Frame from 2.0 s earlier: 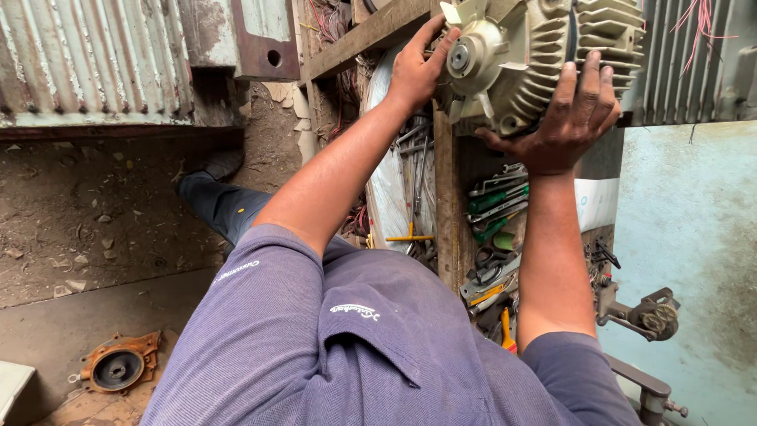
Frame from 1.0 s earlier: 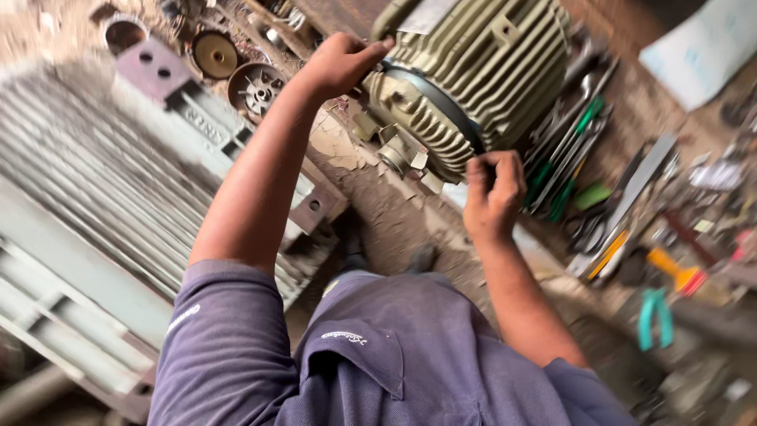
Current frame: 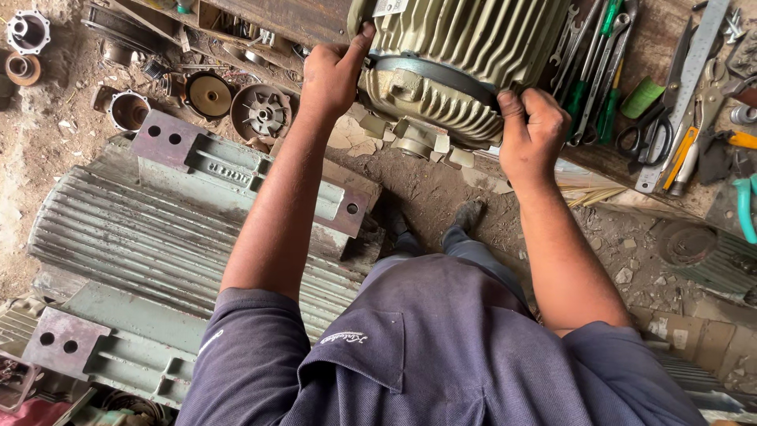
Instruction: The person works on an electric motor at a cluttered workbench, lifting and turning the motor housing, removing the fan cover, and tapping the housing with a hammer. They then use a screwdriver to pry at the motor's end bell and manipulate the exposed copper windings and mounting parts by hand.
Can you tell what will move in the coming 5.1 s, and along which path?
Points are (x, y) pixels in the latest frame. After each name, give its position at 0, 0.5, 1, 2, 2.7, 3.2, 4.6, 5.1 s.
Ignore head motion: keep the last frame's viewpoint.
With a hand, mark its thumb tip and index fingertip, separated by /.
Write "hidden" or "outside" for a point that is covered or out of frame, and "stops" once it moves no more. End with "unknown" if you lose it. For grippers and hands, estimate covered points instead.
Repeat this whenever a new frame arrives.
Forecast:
left hand: (369, 30)/(360, 74) (347, 74)/(364, 67) (358, 71)/(368, 76) (360, 49)/(370, 72) (367, 54)/(373, 78) (352, 62)/(364, 74) (379, 40)/(359, 68) (381, 34)/(368, 66)
right hand: (504, 90)/(524, 118) (504, 89)/(523, 116) (505, 86)/(522, 111) (514, 107)/(510, 117) (519, 104)/(508, 112) (514, 111)/(519, 129) (516, 83)/(533, 112) (520, 79)/(523, 102)

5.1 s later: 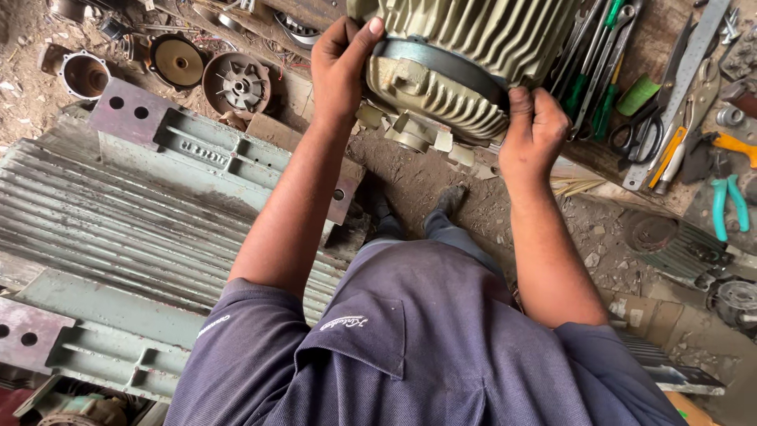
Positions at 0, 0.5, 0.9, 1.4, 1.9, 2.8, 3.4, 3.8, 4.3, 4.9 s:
olive-green finned electric motor: (455, 50) (456, 55) (458, 61) (457, 60) (460, 75) (468, 61) (479, 50) (474, 54) (469, 54) (462, 60)
left hand: (374, 24)/(357, 57) (371, 24)/(362, 56) (350, 36)/(355, 53) (360, 91)/(359, 60) (347, 95)/(357, 65) (343, 91)/(355, 70) (321, 97)/(352, 59) (323, 87)/(360, 55) (338, 82)/(369, 70) (333, 82)/(371, 71)
right hand: (519, 86)/(519, 109) (522, 88)/(517, 115) (522, 109)/(523, 126) (496, 133)/(516, 126) (505, 139)/(520, 121) (503, 135)/(520, 115) (499, 136)/(516, 109) (504, 131)/(523, 108) (502, 131)/(522, 117) (497, 138)/(513, 124)

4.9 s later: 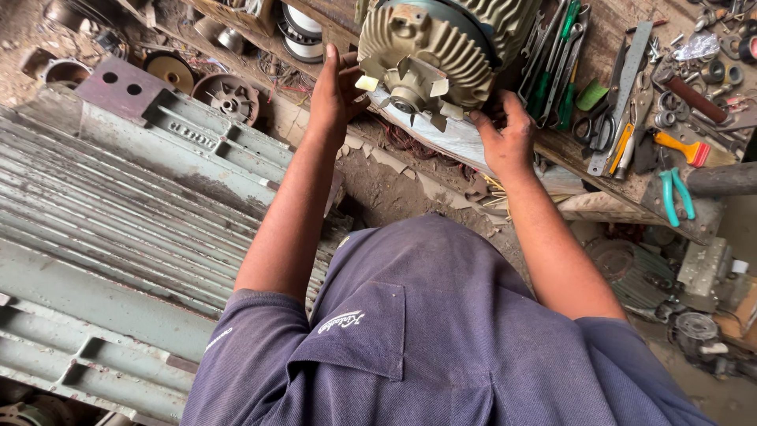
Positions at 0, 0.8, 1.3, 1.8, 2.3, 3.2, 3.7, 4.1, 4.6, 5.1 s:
olive-green finned electric motor: (444, 38) (444, 43) (446, 45) (446, 37) (442, 30) (443, 32) (444, 44) (443, 48) (439, 55) (437, 58)
left hand: (329, 46)/(362, 53) (329, 46)/(357, 47) (335, 46)/(359, 49) (309, 34)/(359, 41) (330, 22)/outside (342, 40)/(353, 24) (334, 56)/(385, 66) (339, 71)/(379, 74) stops
right hand: (474, 112)/(488, 99) (475, 118)/(484, 98) (477, 118)/(486, 97) (475, 116)/(495, 98) (479, 115)/(487, 103) (482, 105)/(511, 74) (480, 109)/(505, 78) (480, 112)/(501, 86) (477, 114)/(498, 88) (473, 115)/(495, 92)

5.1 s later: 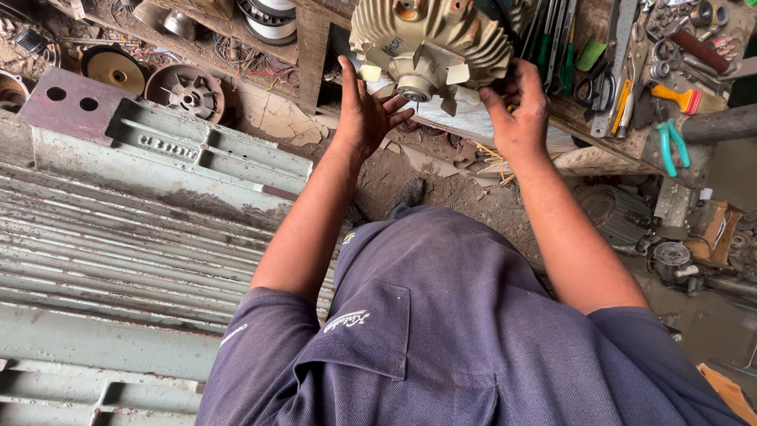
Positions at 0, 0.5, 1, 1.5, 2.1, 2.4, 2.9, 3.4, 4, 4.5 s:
olive-green finned electric motor: (440, 33) (442, 34) (442, 34) (440, 33) (442, 32) (443, 30) (441, 33) (446, 30) (459, 20) outside
left hand: (338, 57)/(370, 57) (340, 59)/(372, 61) (340, 71)/(378, 65) (341, 68)/(410, 69) (331, 53)/(387, 60) (329, 52)/(391, 64) (340, 43)/(354, 43) (371, 48)/(355, 3) (379, 42)/(362, 10) (408, 33)/(377, 0)
right hand: (482, 91)/(505, 64) (483, 90)/(505, 65) (484, 90)/(505, 65) (484, 89)/(505, 64) (483, 90)/(503, 64) (485, 91)/(503, 66) (484, 94)/(507, 65) (478, 97)/(532, 44) (482, 100)/(559, 35) (526, 85)/(597, 5)

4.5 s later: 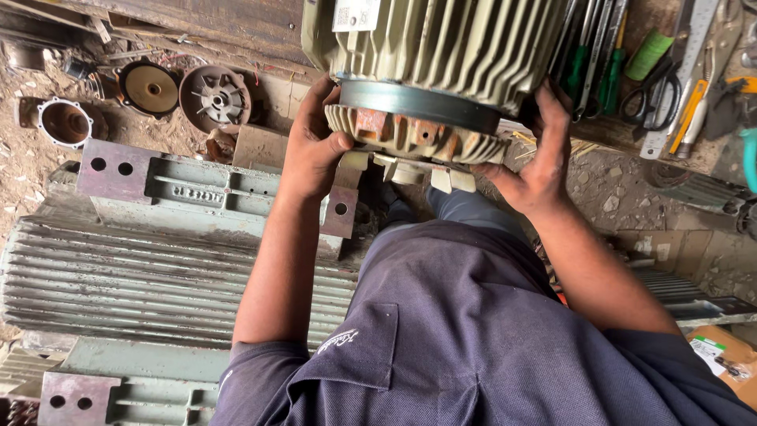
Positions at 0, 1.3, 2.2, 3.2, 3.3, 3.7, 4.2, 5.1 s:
olive-green finned electric motor: (432, 65) (436, 54) (430, 46) (434, 49) (435, 44) (445, 29) outside outside
left hand: (344, 144)/(334, 73) (363, 102)/(343, 53) (322, 46)/(374, 47) (325, 42)/(371, 39) (327, 41)/(371, 34) (336, 25)/(376, 34) outside outside
right hand: (473, 164)/(545, 81) (480, 139)/(549, 72) (493, 125)/(515, 62) (502, 123)/(513, 61) (507, 123)/(517, 61) (518, 98)/(533, 51) (465, 129)/(558, 26) (511, 96)/outside

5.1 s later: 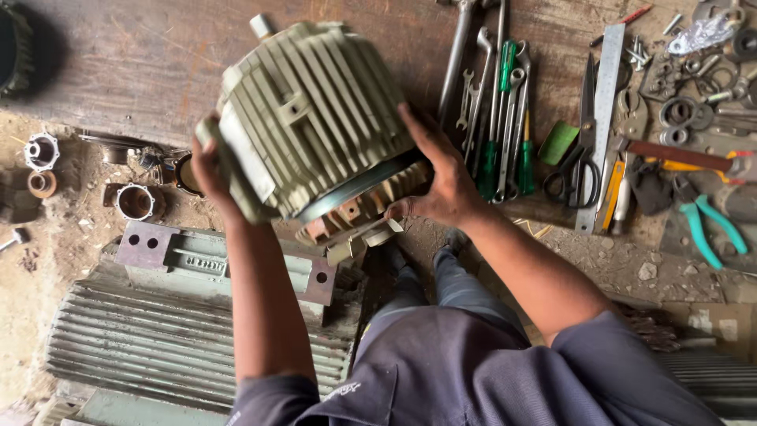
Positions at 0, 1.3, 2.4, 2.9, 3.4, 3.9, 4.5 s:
olive-green finned electric motor: (317, 130) (284, 101) (289, 107) (295, 106) (282, 123) stops
steel ball-peen hammer: (457, 50) (457, 50) (457, 50) (441, 56) (451, 135) (412, 161) (412, 177)
left hand: (204, 142)/(216, 114) (370, 31)/outside (323, 34)/(330, 6) (333, 37)/(335, 13) (323, 69)/(342, 41) (337, 75)/(352, 59) (335, 77)/(349, 59)
right hand: (393, 214)/(405, 109) (403, 128)/(420, 94) (518, 171)/(533, 156) (434, 91)/(449, 57) (448, 163)/(439, 145) (417, 193)/(409, 191) (416, 208)/(409, 203)

